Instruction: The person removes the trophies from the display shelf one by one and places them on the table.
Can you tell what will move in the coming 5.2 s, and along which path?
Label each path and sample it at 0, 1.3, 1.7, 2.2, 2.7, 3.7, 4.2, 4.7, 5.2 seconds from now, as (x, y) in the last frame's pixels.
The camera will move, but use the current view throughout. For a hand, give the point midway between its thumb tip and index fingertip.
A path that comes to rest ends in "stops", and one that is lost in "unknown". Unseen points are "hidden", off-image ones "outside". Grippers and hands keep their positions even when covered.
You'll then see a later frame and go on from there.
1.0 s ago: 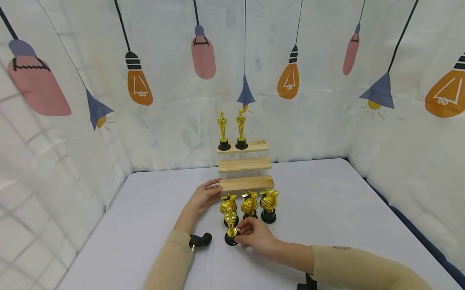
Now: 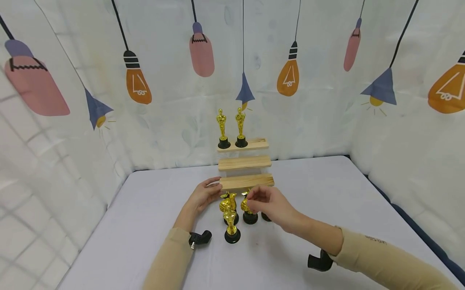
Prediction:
right hand: (240, 204) (247, 146) (247, 141) (242, 136) (235, 135) (231, 137) (233, 137) (231, 138) (236, 142)

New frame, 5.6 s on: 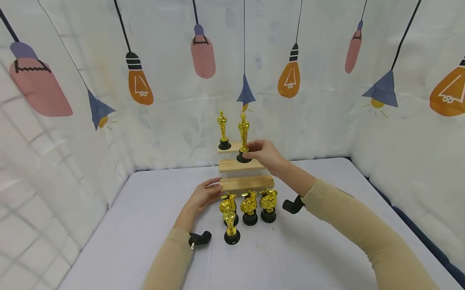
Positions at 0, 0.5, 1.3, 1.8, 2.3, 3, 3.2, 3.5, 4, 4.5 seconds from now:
gold statuette trophy with black base: (244, 139) (247, 152) (255, 171) (257, 183) (261, 192) (253, 214) (253, 217) (253, 222) stops
right hand: (237, 150) (240, 163) (248, 184) (250, 196) (253, 205) (248, 224) (247, 228) (247, 231) stops

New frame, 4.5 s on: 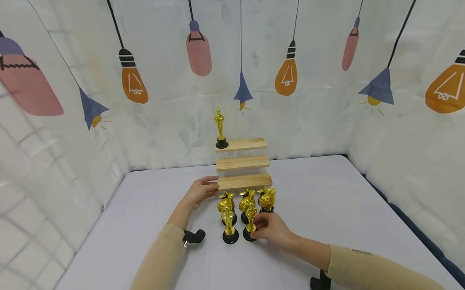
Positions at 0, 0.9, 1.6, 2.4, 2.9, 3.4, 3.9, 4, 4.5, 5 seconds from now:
right hand: (245, 234) (250, 234) (259, 224) (258, 192) (250, 175) (244, 161) (233, 150) (232, 147) (228, 139) (220, 139)

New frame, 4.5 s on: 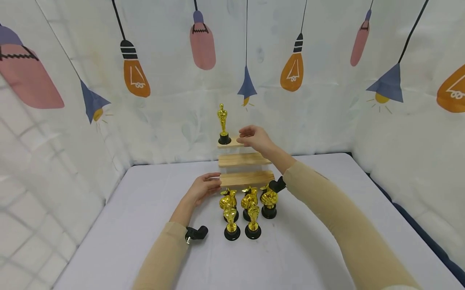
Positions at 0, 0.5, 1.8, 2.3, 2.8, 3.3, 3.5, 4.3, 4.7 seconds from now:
gold statuette trophy with black base: (223, 125) (223, 125) (223, 126) (224, 127) (226, 127) (231, 127) (231, 126) (241, 131) (250, 138)
right hand: (231, 135) (224, 135) (216, 135) (217, 136) (219, 136) (223, 135) (224, 135) (234, 140) (242, 148)

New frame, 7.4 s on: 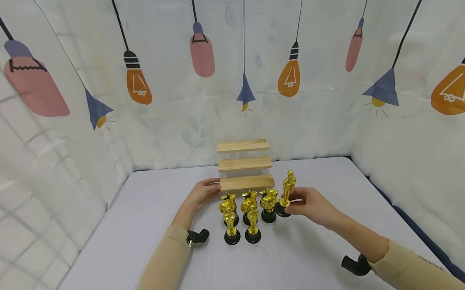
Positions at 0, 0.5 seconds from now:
gold statuette trophy with black base: (286, 195) (283, 207)
right hand: (278, 206) (274, 219)

